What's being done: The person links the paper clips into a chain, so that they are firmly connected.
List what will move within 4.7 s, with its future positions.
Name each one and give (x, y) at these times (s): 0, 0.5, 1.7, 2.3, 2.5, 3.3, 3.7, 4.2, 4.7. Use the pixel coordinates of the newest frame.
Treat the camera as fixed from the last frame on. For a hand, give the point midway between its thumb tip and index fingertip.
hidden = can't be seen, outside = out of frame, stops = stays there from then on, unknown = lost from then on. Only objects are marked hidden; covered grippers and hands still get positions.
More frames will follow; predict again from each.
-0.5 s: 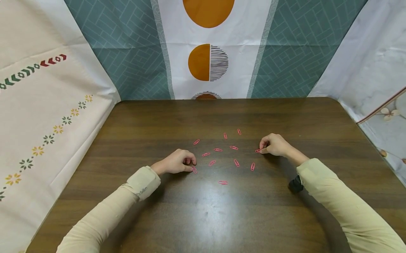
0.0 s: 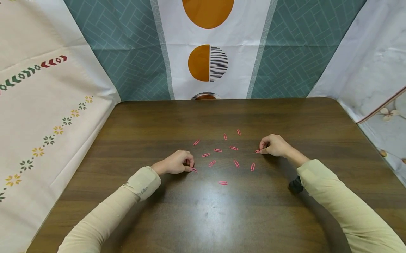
pink paper clip: (194, 169) (194, 161) (199, 153) (204, 152) (205, 150) (208, 149) (211, 148) (214, 146) (215, 146)
pink paper clip: (258, 151) (258, 149) (249, 148) (243, 148) (241, 148) (232, 147) (228, 146) (223, 144) (219, 145)
left hand: (189, 170) (191, 162) (195, 154) (199, 153) (200, 152) (203, 151) (207, 149) (210, 149) (210, 148)
right hand: (259, 152) (260, 150) (251, 149) (245, 149) (242, 149) (233, 147) (229, 146) (223, 148) (219, 150)

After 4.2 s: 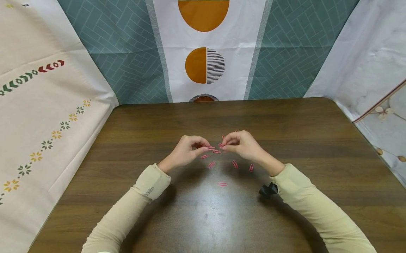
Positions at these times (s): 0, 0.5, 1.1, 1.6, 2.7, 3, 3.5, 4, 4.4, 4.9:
pink paper clip: (211, 148) (212, 147) (212, 149) (211, 150) (210, 153) (208, 154) (212, 152) (208, 152) (204, 155) (202, 156)
pink paper clip: (221, 145) (217, 146) (216, 148) (217, 151) (217, 151) (214, 152) (215, 150) (213, 150) (209, 150) (207, 151)
right hand: (220, 149) (217, 151) (216, 152) (218, 154) (218, 152) (216, 151) (214, 151) (217, 151) (227, 154) (241, 161)

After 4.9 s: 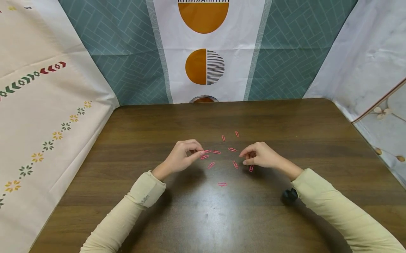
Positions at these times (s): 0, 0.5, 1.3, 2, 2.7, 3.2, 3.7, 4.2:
pink paper clip: (251, 169) (251, 169) (250, 167) (249, 165) (244, 162) (240, 160) (235, 156) (228, 156)
right hand: (241, 161) (248, 166) (251, 168) (249, 166) (245, 160) (239, 157) (236, 154) (229, 152)

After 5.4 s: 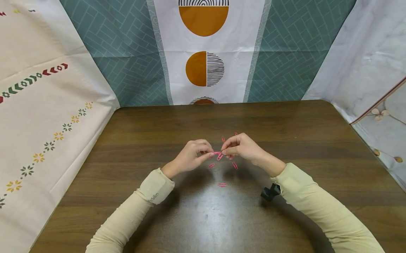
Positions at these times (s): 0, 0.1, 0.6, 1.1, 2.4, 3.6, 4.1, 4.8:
pink paper clip: (216, 153) (216, 153) (216, 155) (217, 158) (214, 154) (213, 156) (210, 159) (207, 159)
right hand: (221, 153) (221, 153) (221, 152) (223, 151) (221, 151) (219, 153) (226, 157) (233, 165)

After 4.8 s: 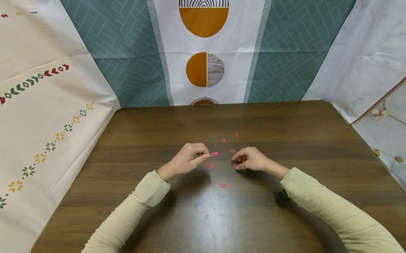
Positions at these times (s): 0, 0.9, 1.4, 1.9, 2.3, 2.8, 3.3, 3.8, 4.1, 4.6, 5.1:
pink paper clip: (235, 166) (237, 166) (235, 167) (234, 159) (232, 156) (225, 153) (219, 153) stops
right hand: (233, 166) (235, 167) (237, 167) (235, 159) (233, 157) (227, 156) (221, 155) (218, 155) (217, 155) (220, 155) (222, 156)

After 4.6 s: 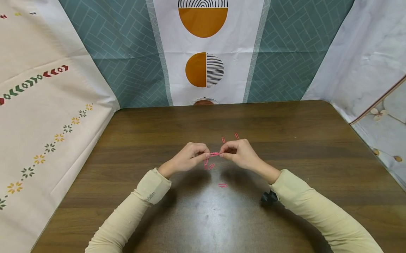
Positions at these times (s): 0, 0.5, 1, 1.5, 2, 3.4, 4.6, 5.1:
pink paper clip: (206, 165) (205, 166) (204, 167) (206, 169) (209, 168) (201, 171) (194, 170) (196, 168)
pink paper clip: (207, 160) (206, 160) (205, 162) (206, 164) (211, 164) (202, 165) (195, 165) (195, 163)
pink paper clip: (212, 155) (211, 155) (211, 156) (210, 157) (211, 157) (203, 158) (195, 159) (194, 159)
pink paper clip: (216, 154) (219, 154) (218, 154) (217, 153) (214, 154) (208, 153) (200, 154) (199, 154)
left hand: (207, 159) (206, 159) (205, 160) (205, 162) (209, 161) (202, 157) (195, 158) (194, 158)
right hand: (219, 156) (221, 157) (221, 157) (218, 154) (217, 155) (221, 172) (225, 187) (224, 180)

